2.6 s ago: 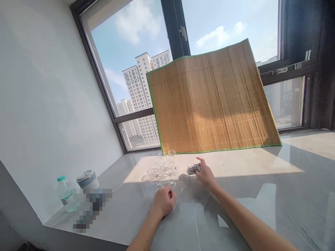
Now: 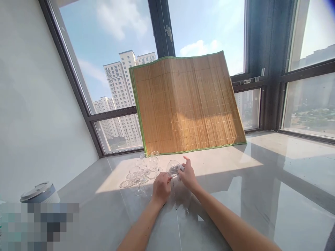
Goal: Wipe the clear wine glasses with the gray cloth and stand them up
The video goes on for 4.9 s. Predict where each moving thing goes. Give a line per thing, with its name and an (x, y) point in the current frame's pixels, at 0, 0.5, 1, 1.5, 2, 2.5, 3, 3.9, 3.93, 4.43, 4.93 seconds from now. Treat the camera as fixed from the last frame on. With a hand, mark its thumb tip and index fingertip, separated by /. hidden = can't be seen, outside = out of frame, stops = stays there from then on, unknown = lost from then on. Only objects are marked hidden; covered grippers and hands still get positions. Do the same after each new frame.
gray cloth: (176, 169) (170, 174) (181, 162) (176, 176) (183, 162) (174, 176) (177, 182) (187, 163) (189, 162) (196, 160) (195, 159)
clear wine glass: (173, 170) (167, 175) (171, 171) (171, 177) (172, 174) (162, 167) (156, 168) (187, 157) (191, 156) (202, 156) (200, 156)
left hand: (168, 177)/(170, 181) (160, 176)/(161, 178) (163, 177)/(165, 177) (163, 182)/(166, 181) (171, 181)/(165, 191) (166, 172)/(168, 176) (163, 171)/(163, 178) (155, 173)/(155, 174) (154, 172)/(153, 173) (152, 172)/(147, 169) (154, 172)/(144, 165)
right hand: (181, 170)/(183, 157) (175, 175)/(173, 158) (187, 165)/(185, 150) (178, 175)/(175, 160) (184, 162)/(186, 154) (176, 179)/(175, 164) (180, 181)/(172, 167) (191, 163)/(189, 159) (193, 162)/(191, 157) (202, 161)/(201, 154) (200, 161)/(198, 150)

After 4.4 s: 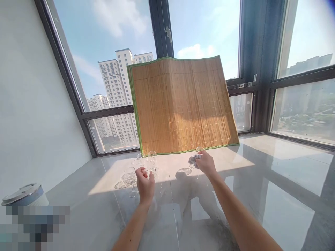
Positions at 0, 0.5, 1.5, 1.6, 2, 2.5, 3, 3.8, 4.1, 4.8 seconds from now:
gray cloth: (193, 160) (192, 160) (191, 159) (191, 159) (190, 160) (178, 164) (170, 173) (173, 164) (172, 172) (171, 179)
clear wine glass: hidden (149, 173) (149, 173) (149, 173) (149, 173) (154, 171) (158, 170) (165, 174) (159, 171) (167, 182)
right hand: (199, 161)/(198, 155) (197, 161)/(195, 151) (197, 161)/(195, 150) (197, 161)/(195, 149) (195, 161)/(194, 148) (183, 165)/(180, 153) (175, 173)/(171, 158) (180, 168)/(176, 156) (178, 172)/(173, 159) (175, 180)/(168, 164)

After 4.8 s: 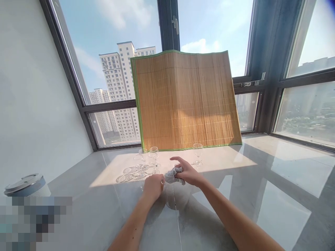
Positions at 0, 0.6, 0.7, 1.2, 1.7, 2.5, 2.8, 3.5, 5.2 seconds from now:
gray cloth: (174, 175) (181, 162) (177, 165) (173, 174) (177, 169) (189, 173) (200, 162) (196, 160) (170, 176)
clear wine glass: (169, 178) (167, 173) (163, 170) (156, 165) (163, 170) (191, 172) (204, 164) (202, 164) (201, 158)
left hand: (161, 181)/(162, 184) (172, 175)/(171, 173) (171, 173)/(169, 174) (164, 167)/(164, 172) (162, 171)/(160, 178) (171, 176)/(171, 171) (159, 169)/(159, 168) (154, 168)/(152, 166) unknown
right hand: (177, 176)/(171, 160) (181, 161)/(183, 153) (178, 165)/(181, 155) (177, 174)/(175, 164) (179, 170)/(175, 151) (196, 171)/(190, 167) (208, 163)/(205, 160) (203, 163)/(199, 158) (175, 177)/(170, 165)

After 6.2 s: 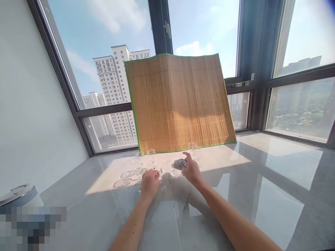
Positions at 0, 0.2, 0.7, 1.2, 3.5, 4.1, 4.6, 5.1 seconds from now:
gray cloth: (180, 164) (175, 170) (179, 165) (178, 169) (169, 164) (175, 161) (174, 164) (161, 168)
clear wine glass: (165, 169) (167, 173) (168, 171) (171, 169) hidden (203, 167) stops
left hand: (156, 176)/(160, 178) (157, 177)/(161, 178) (162, 177)/(163, 181) (165, 177)/(166, 181) unknown
right hand: (184, 166)/(182, 154) (179, 171)/(177, 159) (180, 163)/(184, 154) (178, 168)/(180, 157) (174, 169)/(176, 151) (180, 163)/(182, 149) (179, 166)/(178, 154) (165, 169)/(163, 157)

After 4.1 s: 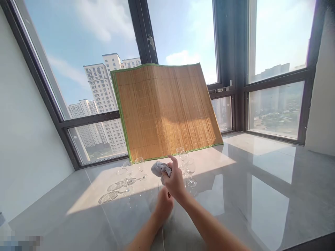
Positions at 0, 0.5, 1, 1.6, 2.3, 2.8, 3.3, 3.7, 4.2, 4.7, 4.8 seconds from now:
gray cloth: (161, 169) (160, 172) (148, 177) (140, 183) (147, 177) (142, 185) (150, 175) (144, 183) (147, 182) (162, 167) (163, 166)
clear wine glass: (125, 188) (125, 188) (131, 186) (138, 184) (138, 178) (138, 184) (142, 177) (139, 183) (144, 183) (165, 167) (166, 166)
right hand: (166, 171)/(167, 157) (165, 173)/(165, 161) (153, 178)/(151, 165) (144, 186)/(142, 167) (153, 180)/(150, 164) (144, 184)/(146, 169) (152, 177)/(156, 166) (148, 184)/(148, 165) (152, 183)/(148, 176) (166, 169)/(165, 162) (167, 168)/(167, 160)

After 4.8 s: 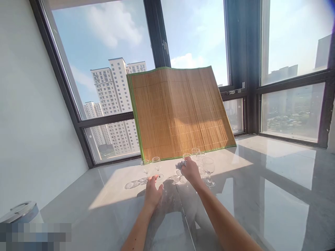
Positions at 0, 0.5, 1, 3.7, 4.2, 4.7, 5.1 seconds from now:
gray cloth: (180, 165) (181, 165) (176, 176) (159, 178) (164, 171) (165, 191) (164, 180)
clear wine glass: (145, 169) (145, 169) (145, 169) hidden (148, 176) (152, 175) (158, 182)
right hand: (185, 167)/(184, 160) (186, 166)/(186, 156) (182, 175)/(177, 167) (168, 184)/(161, 165) (173, 179)/(165, 163) (173, 195)/(165, 189) (171, 186)/(165, 178)

